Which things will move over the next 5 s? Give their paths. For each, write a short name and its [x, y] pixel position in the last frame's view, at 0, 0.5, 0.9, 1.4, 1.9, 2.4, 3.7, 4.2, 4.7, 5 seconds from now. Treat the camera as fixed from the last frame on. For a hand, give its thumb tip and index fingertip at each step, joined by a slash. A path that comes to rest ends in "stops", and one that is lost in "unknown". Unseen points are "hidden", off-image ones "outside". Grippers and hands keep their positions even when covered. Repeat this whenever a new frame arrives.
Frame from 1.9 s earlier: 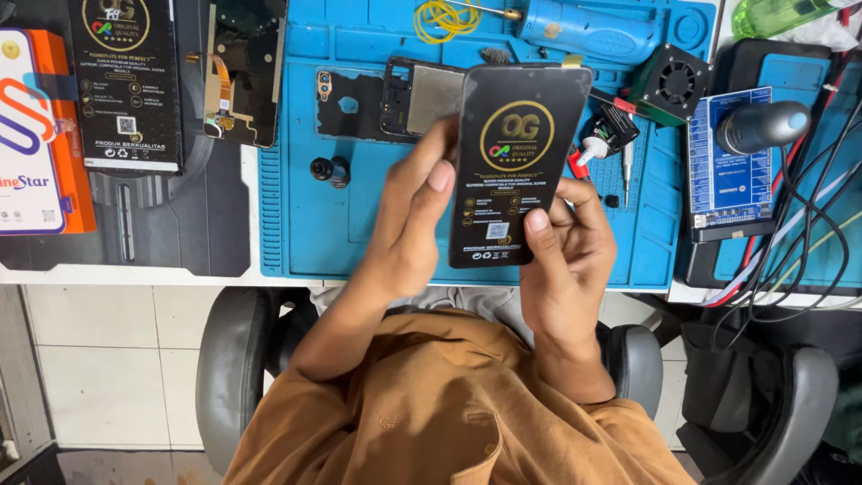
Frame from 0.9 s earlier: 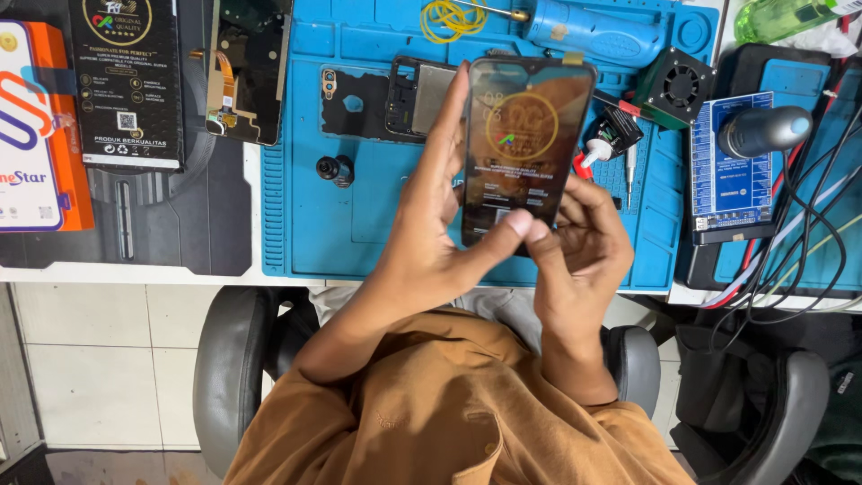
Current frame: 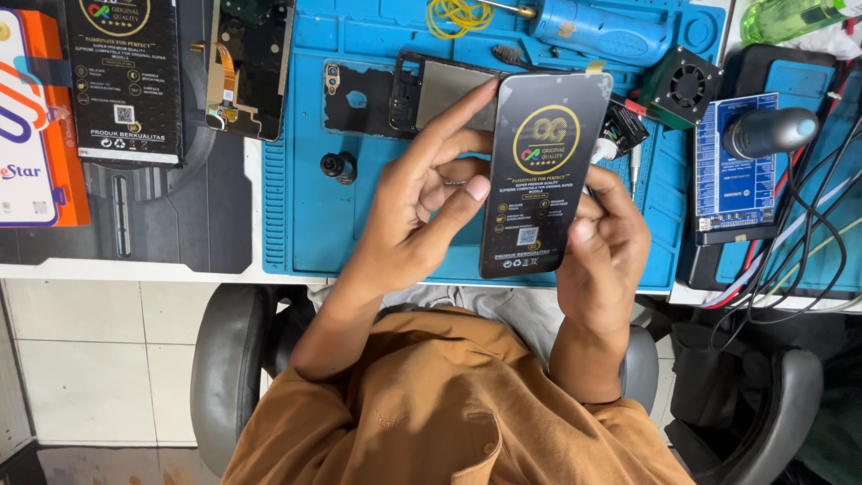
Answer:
black smartphone with gold OG logo screen film: [541, 174] [544, 156] [542, 125] [540, 121] [540, 125] [541, 127] [568, 137] [592, 145] [521, 109] [508, 113]
left hand: [485, 183]/[479, 96] [495, 215]/[481, 104] [491, 201]/[478, 97] [482, 194]/[473, 95] [487, 190]/[472, 102] [487, 191]/[472, 104] [512, 196]/[504, 103] [535, 203]/[540, 97] [466, 188]/[446, 74] [460, 185]/[431, 76]
right hand: [580, 221]/[569, 172] [556, 233]/[579, 160] [539, 213]/[581, 129] [526, 207]/[580, 124] [526, 202]/[579, 126] [529, 202]/[578, 129] [549, 207]/[604, 140] [565, 223]/[632, 143] [514, 193]/[583, 96] [507, 190]/[571, 89]

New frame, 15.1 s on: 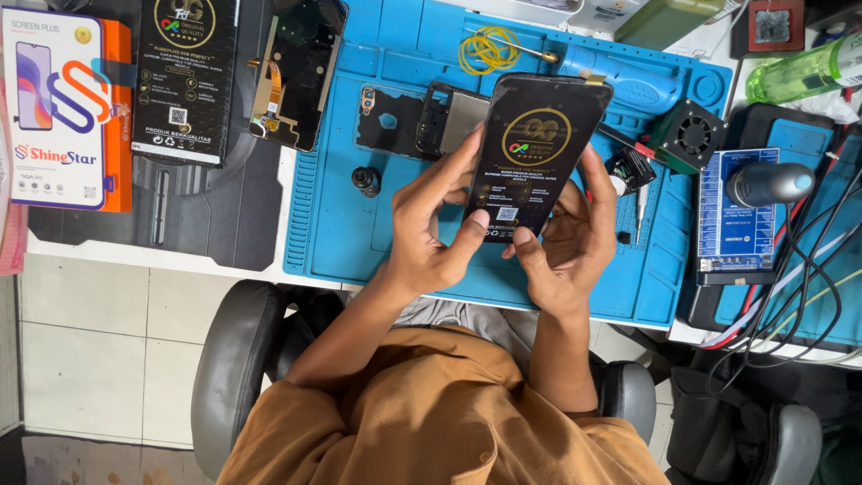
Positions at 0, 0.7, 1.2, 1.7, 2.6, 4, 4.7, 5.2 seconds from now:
right hand: [518, 225]/[591, 146] [519, 225]/[591, 145] [518, 227]/[590, 147] [545, 237]/[578, 144] [525, 247]/[577, 143] [517, 235]/[599, 146] [526, 239]/[593, 141] [525, 238]/[593, 142]

